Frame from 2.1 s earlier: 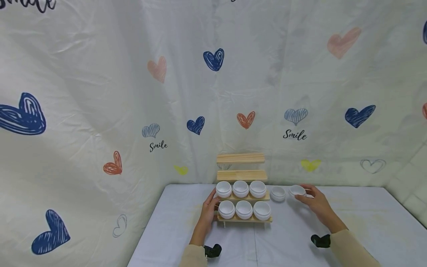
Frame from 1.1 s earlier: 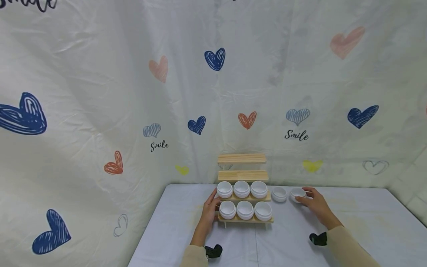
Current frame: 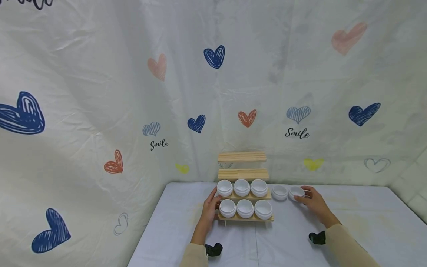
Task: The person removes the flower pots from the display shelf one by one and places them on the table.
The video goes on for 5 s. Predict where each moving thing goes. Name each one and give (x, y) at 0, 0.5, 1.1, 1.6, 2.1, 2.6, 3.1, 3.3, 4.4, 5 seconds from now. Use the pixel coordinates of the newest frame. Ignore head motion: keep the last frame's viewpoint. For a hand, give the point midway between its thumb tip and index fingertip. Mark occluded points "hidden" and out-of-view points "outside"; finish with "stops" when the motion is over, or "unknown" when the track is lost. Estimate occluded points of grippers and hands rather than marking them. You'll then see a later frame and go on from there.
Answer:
right hand: (305, 192) (305, 193) (305, 192) (304, 192) (305, 192) (310, 190) (301, 182) (289, 182) (266, 186) (265, 186)

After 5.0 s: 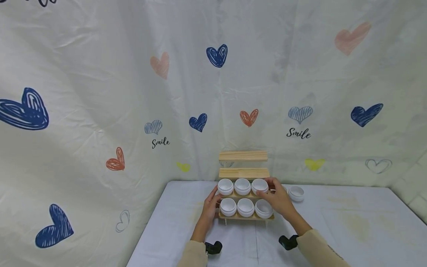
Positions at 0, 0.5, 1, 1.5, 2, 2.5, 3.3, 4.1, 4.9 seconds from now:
small white flower pot: (260, 187) (260, 187) (262, 188) (264, 188) (266, 189) (267, 190) (269, 191) (280, 194) (286, 198)
right hand: (266, 186) (267, 186) (268, 186) (270, 188) (272, 189) (273, 189) (276, 190) (286, 193) (291, 198)

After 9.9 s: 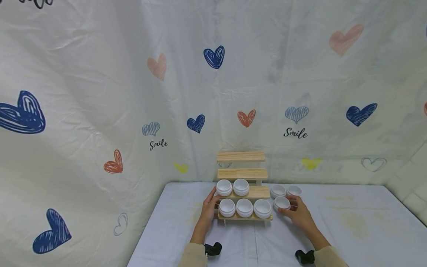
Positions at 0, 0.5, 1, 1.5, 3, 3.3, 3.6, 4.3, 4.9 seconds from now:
right hand: (289, 203) (294, 199) (277, 188) (257, 188) (247, 187) (248, 187) (248, 187) stops

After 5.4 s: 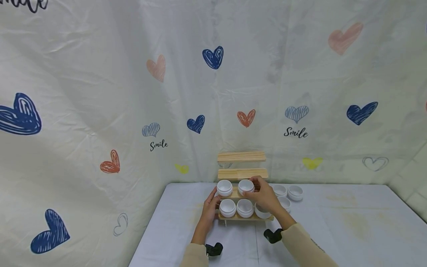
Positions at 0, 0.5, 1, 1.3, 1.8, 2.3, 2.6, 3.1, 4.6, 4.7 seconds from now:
small white flower pot: (246, 188) (248, 188) (250, 188) (251, 188) (255, 189) (257, 189) (259, 189) (265, 191) (278, 196) (280, 197)
right hand: (252, 187) (254, 188) (256, 188) (258, 188) (261, 189) (263, 189) (266, 189) (271, 190) (284, 196) (285, 197)

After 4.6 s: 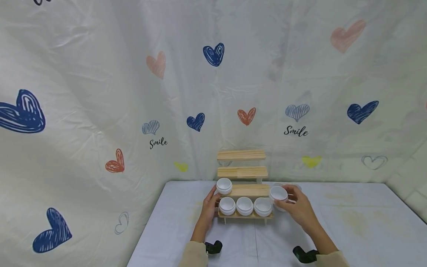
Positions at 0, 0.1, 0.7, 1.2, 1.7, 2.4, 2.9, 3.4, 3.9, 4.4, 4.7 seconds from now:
small white flower pot: (278, 194) (280, 195) (285, 200) (290, 202) (294, 205) (298, 206) stops
right hand: (284, 194) (285, 195) (292, 199) (296, 202) (300, 204) (305, 206) (307, 206) stops

